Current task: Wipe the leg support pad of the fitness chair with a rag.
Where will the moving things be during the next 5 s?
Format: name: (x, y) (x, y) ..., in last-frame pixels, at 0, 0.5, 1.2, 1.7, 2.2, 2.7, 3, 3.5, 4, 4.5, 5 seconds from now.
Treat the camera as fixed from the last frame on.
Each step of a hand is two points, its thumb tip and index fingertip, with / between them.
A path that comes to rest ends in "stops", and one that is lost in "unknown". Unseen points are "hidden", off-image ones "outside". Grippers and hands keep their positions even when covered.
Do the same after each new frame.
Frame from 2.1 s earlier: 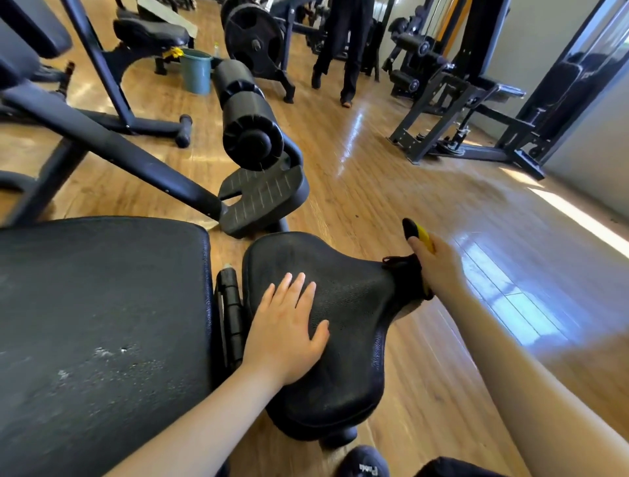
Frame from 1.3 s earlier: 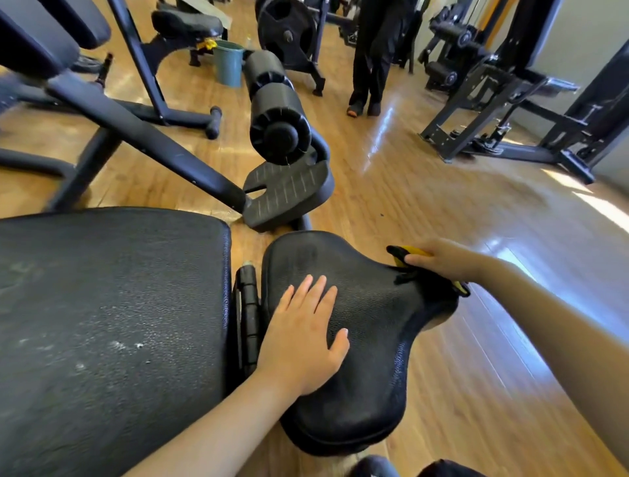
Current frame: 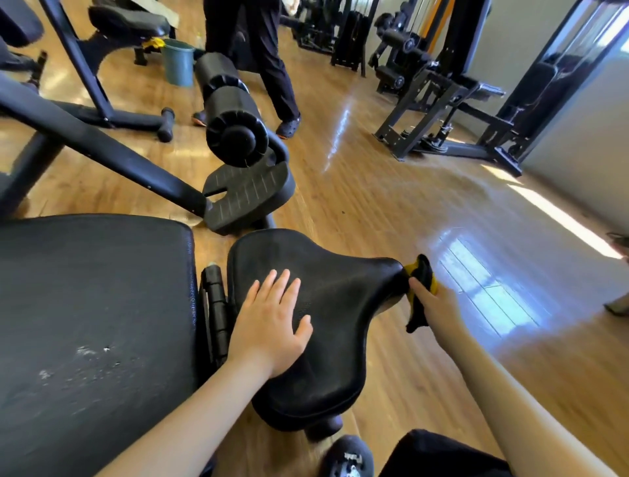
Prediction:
yellow rag with black trim: (422, 282) (409, 266) (368, 216) (264, 217) (354, 246) (412, 287) (382, 333) (378, 352) (371, 431) (285, 364) (275, 268)
left hand: (308, 313)/(298, 269) (308, 312)/(297, 269) (284, 295)/(257, 256) (281, 302)/(256, 258) (284, 297)/(258, 257) (285, 299)/(259, 261) (285, 299)/(260, 262) (284, 301)/(259, 264) (283, 304)/(260, 269) (195, 393)/(173, 337) (194, 392)/(172, 338)
right hand: (413, 279)/(417, 292) (403, 263)/(402, 271) (363, 206)/(365, 219) (259, 223)/(267, 230) (347, 251)/(363, 259) (401, 281)/(402, 272) (369, 331)/(357, 326) (369, 344)/(358, 347) (368, 411)/(362, 426) (253, 384)/(255, 345) (243, 280)/(258, 255)

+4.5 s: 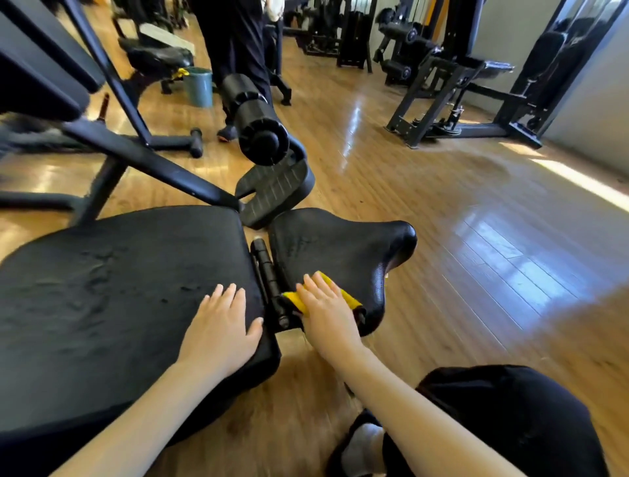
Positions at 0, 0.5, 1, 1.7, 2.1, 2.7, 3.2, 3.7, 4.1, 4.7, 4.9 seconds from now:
yellow rag with black trim: (322, 297) (307, 232) (315, 288) (299, 295) (210, 306) (208, 292) outside outside outside hidden hidden
left hand: (262, 310)/(242, 278) (262, 309)/(241, 279) (259, 310)/(241, 278) (188, 342)/(181, 311) (180, 339)/(154, 306) (99, 324)/(96, 298) unknown
right hand: (300, 311)/(298, 286) (284, 242)/(293, 224) (292, 312)/(292, 277) (289, 309)/(287, 283) (197, 329)/(193, 285) (201, 299)/(204, 282) outside outside outside unknown

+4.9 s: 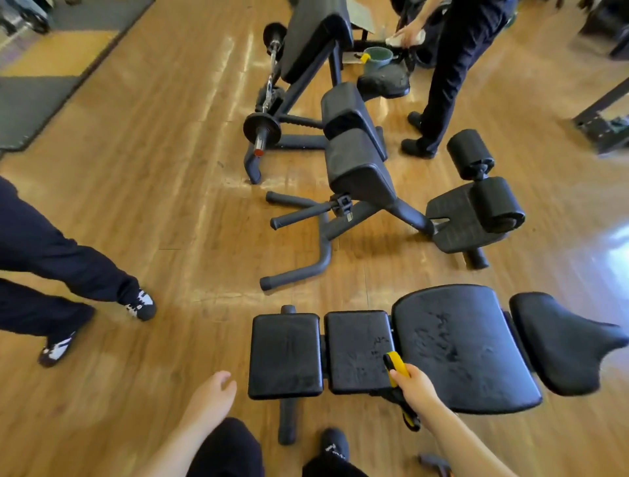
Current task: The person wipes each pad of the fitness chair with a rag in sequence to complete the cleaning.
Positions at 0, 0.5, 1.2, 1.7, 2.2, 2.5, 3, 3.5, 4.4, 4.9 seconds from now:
yellow rag with black trim: (398, 378) (324, 343) (275, 280) (247, 150) (233, 113) (234, 113) (243, 128) (244, 120) (268, 170) (291, 211)
left hand: (233, 378)/(230, 368) (210, 302)/(215, 300) (213, 236)/(219, 237) (247, 138)/(250, 140) (245, 93)/(249, 90) (246, 101)/(257, 91) (256, 115)/(262, 111) (254, 95)/(262, 106) (280, 156)/(285, 161) (296, 193)/(299, 195)
right hand: (393, 374)/(394, 381) (319, 336)/(323, 335) (279, 269)/(279, 273) (263, 144)/(262, 145) (249, 111)/(248, 105) (248, 106)/(246, 104) (264, 115)/(258, 113) (269, 110)/(260, 113) (276, 165)/(282, 170) (299, 215)/(302, 218)

